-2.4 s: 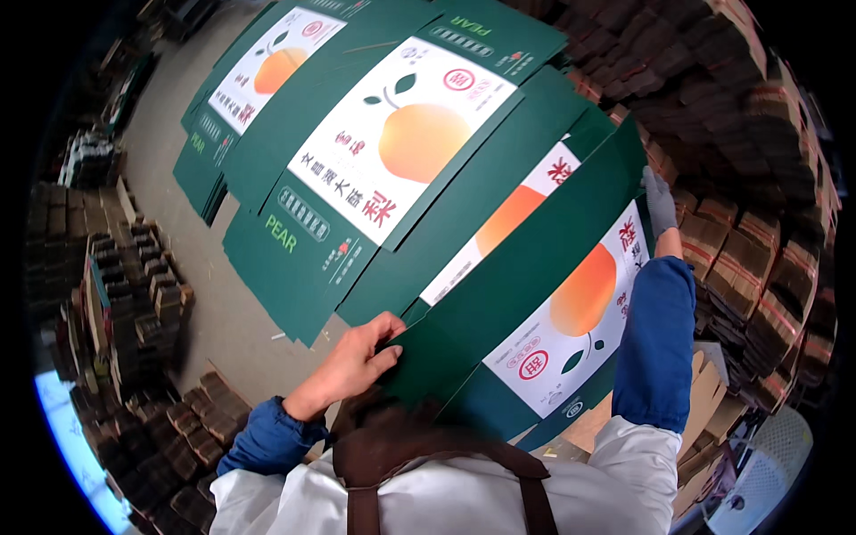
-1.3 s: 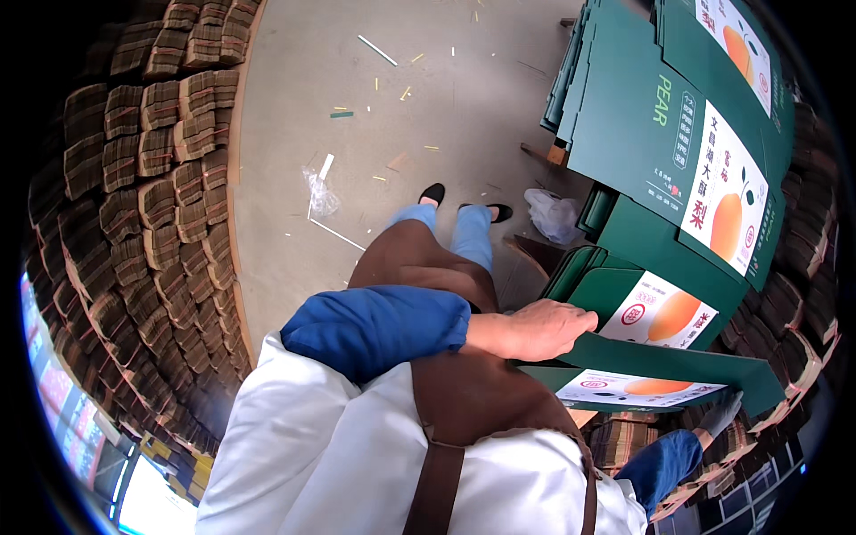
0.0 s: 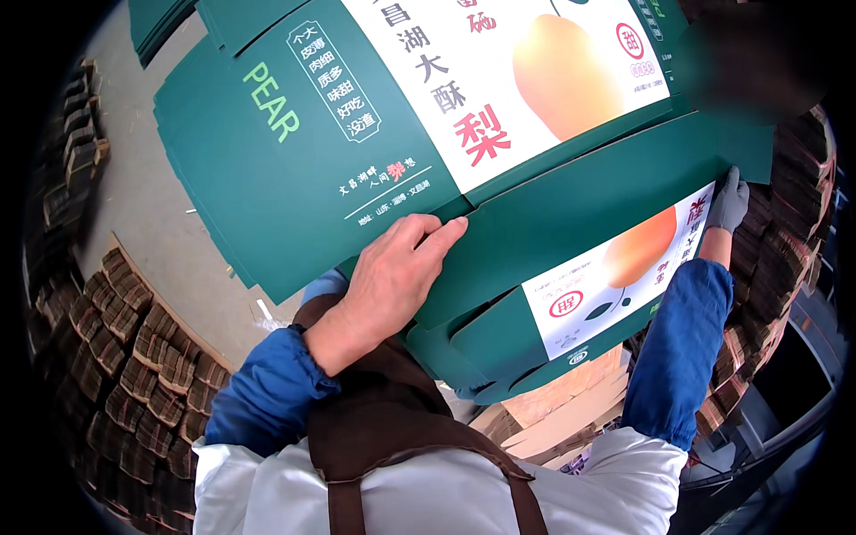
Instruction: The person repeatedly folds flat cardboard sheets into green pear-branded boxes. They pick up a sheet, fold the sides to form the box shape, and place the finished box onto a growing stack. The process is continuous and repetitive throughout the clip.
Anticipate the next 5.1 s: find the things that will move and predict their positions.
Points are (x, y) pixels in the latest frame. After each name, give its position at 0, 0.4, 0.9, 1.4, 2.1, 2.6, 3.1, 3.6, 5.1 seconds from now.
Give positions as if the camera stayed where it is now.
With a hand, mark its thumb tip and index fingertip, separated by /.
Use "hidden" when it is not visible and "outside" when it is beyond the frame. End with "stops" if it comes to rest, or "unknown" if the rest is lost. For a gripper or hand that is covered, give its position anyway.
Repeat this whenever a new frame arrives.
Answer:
green pear-printed carton sheet with rounded tabs: (618, 272) (610, 267) (609, 263) (610, 262) (608, 262) (595, 253) (588, 256) (588, 254) (595, 253)
left hand: (435, 253)/(460, 222) (421, 254)/(464, 217) (421, 253)/(461, 211) (418, 256)/(460, 210) (414, 257)/(459, 209) (413, 254)/(447, 212) (410, 252)/(443, 212) stops
right hand: (734, 165)/(727, 174) (721, 154)/(712, 163) (712, 149)/(703, 157) (707, 146)/(700, 152) (705, 146)/(697, 153) (698, 157)/(694, 167) (691, 163)/(688, 171) (694, 161)/(688, 170) (633, 59)/(652, 47)

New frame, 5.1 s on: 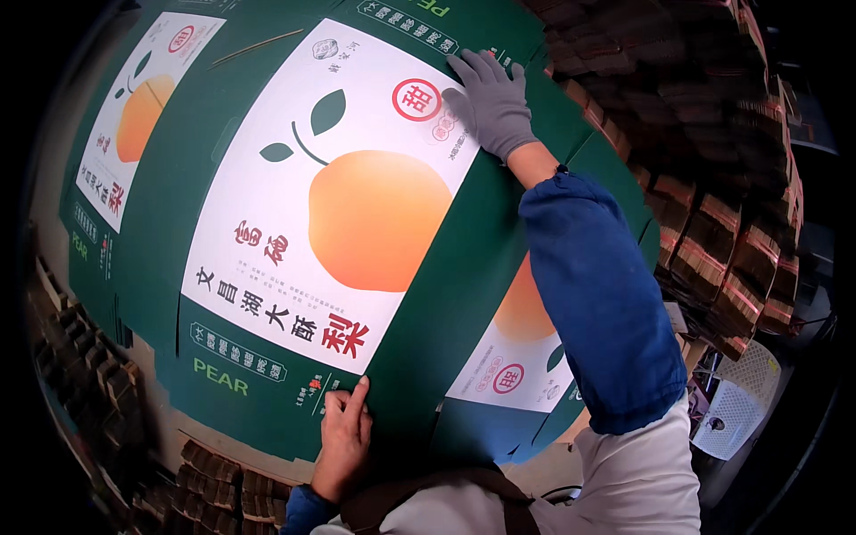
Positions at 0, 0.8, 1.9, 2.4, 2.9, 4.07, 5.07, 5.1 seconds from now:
green pear-printed carton sheet with rounded tabs: (519, 328) (543, 300) stops
green carton sheet with PEAR side flaps: (138, 118) (138, 118) (179, 96) (145, 106) (96, 117) (343, 177) stops
green pear-printed carton sheet with rounded tabs and brown back: hidden (647, 406) (647, 406) (647, 406) (647, 406) (647, 406) (613, 406) (614, 403)
left hand: (362, 412)/(364, 380) (365, 386)/(361, 362) (110, 285)/(113, 299) (49, 290)/(55, 290) (55, 383)/(49, 365) (272, 441)/(251, 416) (566, 425)/(564, 414) (567, 426)/(565, 414)
right hand: (446, 93)/(457, 56) (319, 316)/(308, 274) (354, 326)/(341, 284) (340, 327)/(326, 286) (81, 152)/(93, 147) (559, 376)/(562, 357) (573, 470)/(572, 461) (579, 468)/(577, 461)

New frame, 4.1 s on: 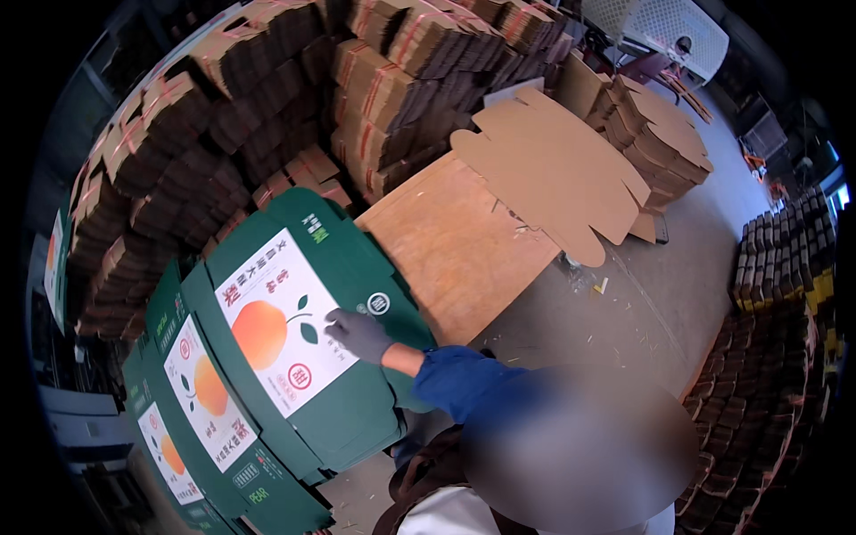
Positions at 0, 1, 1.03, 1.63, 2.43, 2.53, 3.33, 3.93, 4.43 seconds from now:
green pear-printed carton sheet with rounded tabs and brown back: (555, 171) (547, 214) (545, 211) (340, 189) (357, 320) (353, 323) (313, 266) stops
left hand: (304, 517)/(299, 514) (502, 302)/(491, 298) (504, 301)/(493, 297) (196, 384)/(242, 366) (300, 467)/(293, 462) (302, 472)/(295, 466) (293, 446)/(271, 436) stops
right hand: (338, 330)/(344, 315) (645, 278)/(637, 275) (647, 270)/(641, 267) (309, 375)/(259, 357) (287, 204)/(295, 193) (280, 203)/(288, 203) (195, 233)/(209, 216) (201, 236)/(214, 221) (204, 240)/(218, 226)

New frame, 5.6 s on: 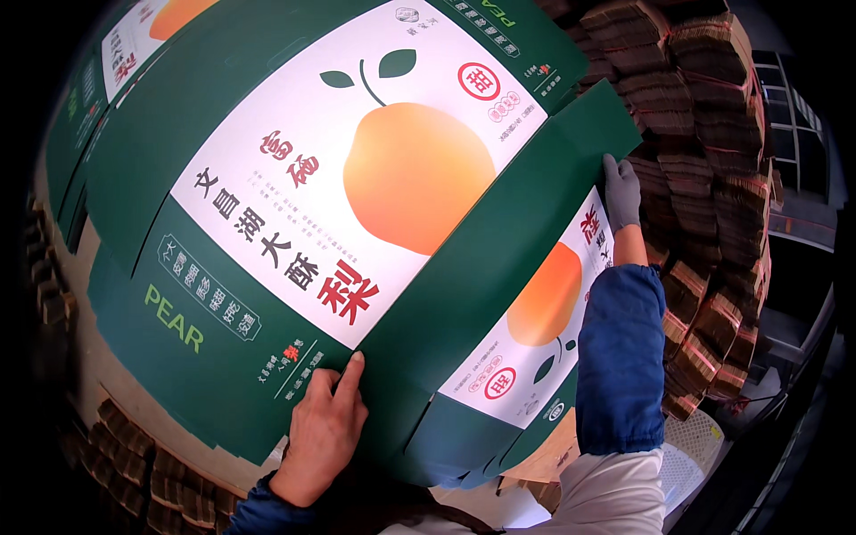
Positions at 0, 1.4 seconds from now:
right hand: (608, 157)/(608, 170) (578, 149)/(583, 166)

